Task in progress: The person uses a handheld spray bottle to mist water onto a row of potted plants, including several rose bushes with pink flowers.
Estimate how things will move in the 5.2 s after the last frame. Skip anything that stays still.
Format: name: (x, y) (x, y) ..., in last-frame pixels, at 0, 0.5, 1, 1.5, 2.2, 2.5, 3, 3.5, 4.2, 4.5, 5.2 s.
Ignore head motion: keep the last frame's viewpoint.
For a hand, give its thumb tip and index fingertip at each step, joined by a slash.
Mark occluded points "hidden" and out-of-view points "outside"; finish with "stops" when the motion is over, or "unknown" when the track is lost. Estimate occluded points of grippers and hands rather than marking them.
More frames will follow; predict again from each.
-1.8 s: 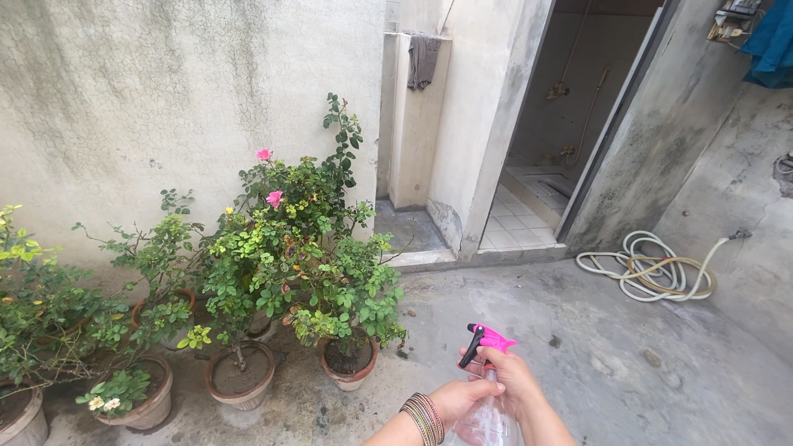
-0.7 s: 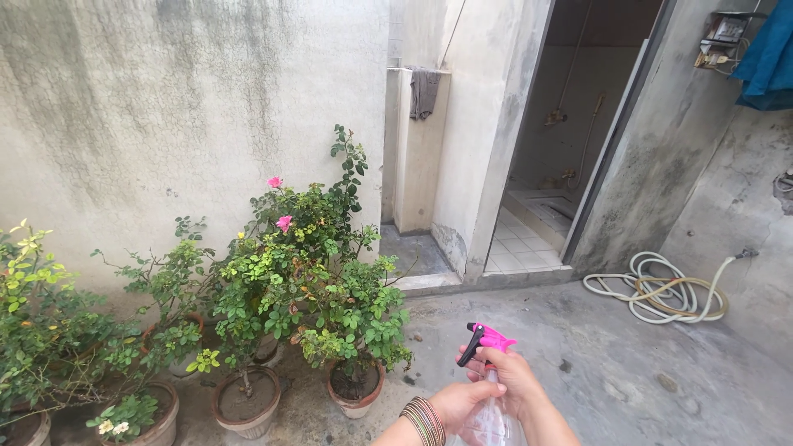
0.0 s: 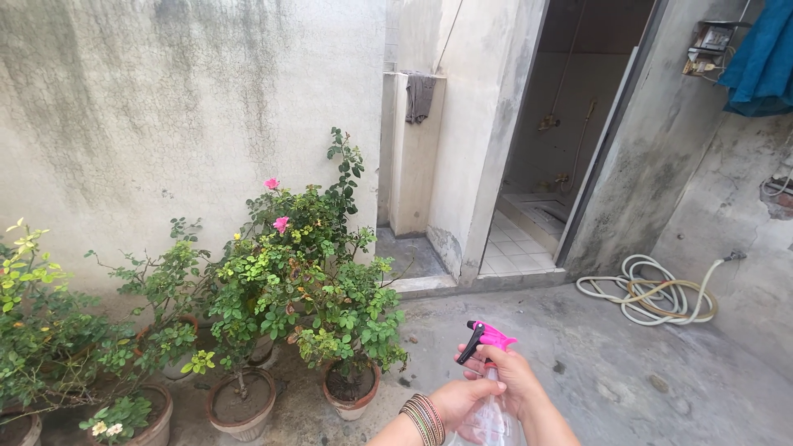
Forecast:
clear spray bottle with pink trigger head: (488, 404) (456, 388) (393, 370) (366, 366) stops
left hand: (500, 385)/(506, 394) (465, 369)/(474, 378) (399, 350)/(409, 364) (370, 344)/(381, 361) (366, 342)/(376, 359) (362, 344)/(372, 362) (361, 345)/(373, 362) (359, 347)/(372, 364) (358, 345)/(368, 363) (360, 345)/(371, 364) (365, 344)/(374, 360)
right hand: (483, 345)/(474, 344) (450, 332)/(443, 331) (393, 320)/(385, 323) (371, 315)/(368, 318) (368, 314)/(365, 319) stops

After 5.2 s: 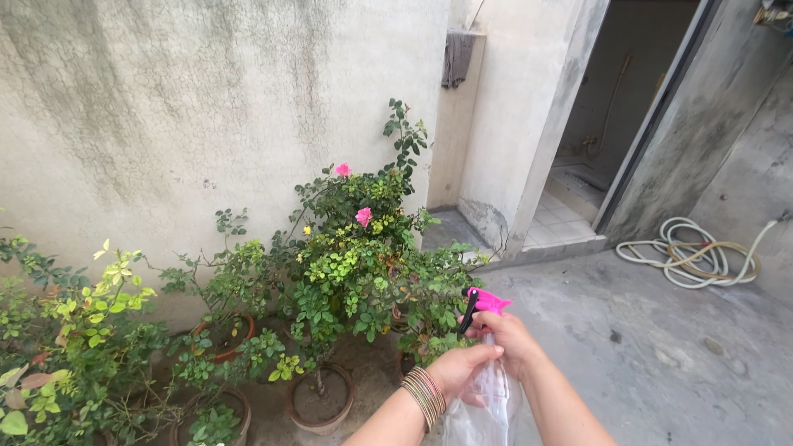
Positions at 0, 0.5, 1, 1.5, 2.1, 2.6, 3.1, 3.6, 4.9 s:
clear spray bottle with pink trigger head: (487, 370) (487, 369) (488, 370) (488, 375) (505, 385) (519, 391) (519, 388) (536, 387) (596, 351)
left hand: (497, 350)/(502, 365) (496, 350)/(501, 362) (497, 350)/(502, 364) (498, 355)/(504, 368) (515, 364)/(521, 380) (529, 371)/(534, 386) (530, 367)/(535, 382) (549, 368)/(555, 379) (603, 333)/(604, 344)
right hand: (477, 316)/(471, 319) (478, 315)/(470, 317) (479, 318)/(470, 316) (479, 321)/(470, 321) (497, 331)/(488, 329) (511, 337)/(502, 335) (513, 333)/(504, 330) (529, 332)/(518, 326) (580, 303)/(571, 304)

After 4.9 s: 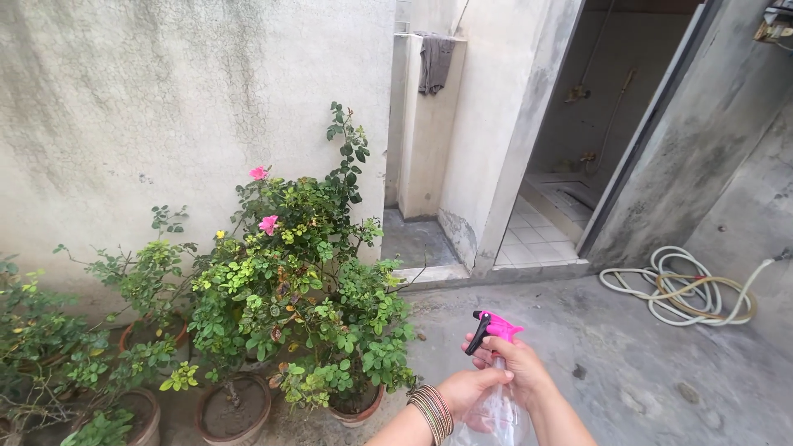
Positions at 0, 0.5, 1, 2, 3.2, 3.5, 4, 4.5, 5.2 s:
clear spray bottle with pink trigger head: (498, 394) (492, 388) (493, 384) (495, 375) (380, 371) (361, 371) (342, 376) (351, 380) (433, 382)
left hand: (507, 375)/(514, 387) (501, 370)/(506, 383) (504, 366)/(507, 377) (506, 356)/(508, 366) (387, 349)/(397, 357) (366, 352)/(378, 359) (346, 356)/(358, 366) (357, 360)/(368, 369) (441, 362)/(451, 366)
right hand: (488, 339)/(480, 339) (482, 335)/(470, 333) (484, 330)/(476, 332) (485, 318)/(474, 318) (376, 305)/(367, 301) (359, 304)/(353, 305) (343, 310)/(333, 309) (350, 315)/(340, 311) (429, 315)/(418, 313)

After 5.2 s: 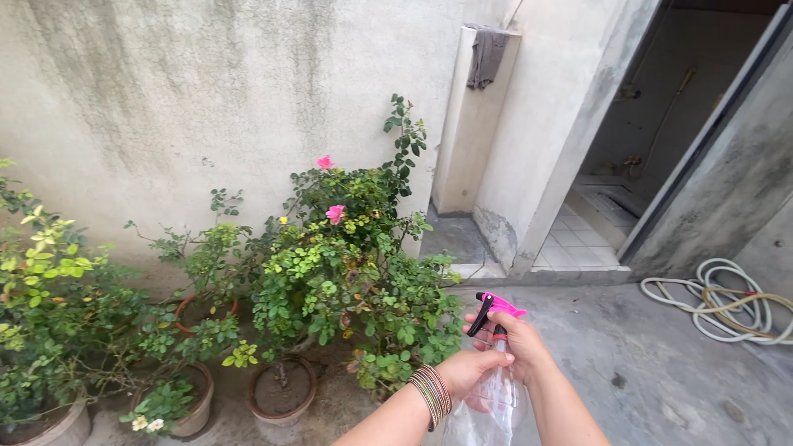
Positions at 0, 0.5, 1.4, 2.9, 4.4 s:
clear spray bottle with pink trigger head: (496, 377) (540, 382) (540, 356) (481, 309) (578, 388)
left hand: (507, 358)/(513, 363) (555, 365)/(556, 375) (554, 339)/(553, 349) (490, 292)/(493, 304) (596, 369)/(596, 379)
right hand: (493, 311)/(479, 308) (532, 317)/(522, 318) (535, 296)/(522, 297) (476, 263)/(467, 265) (574, 327)/(562, 326)

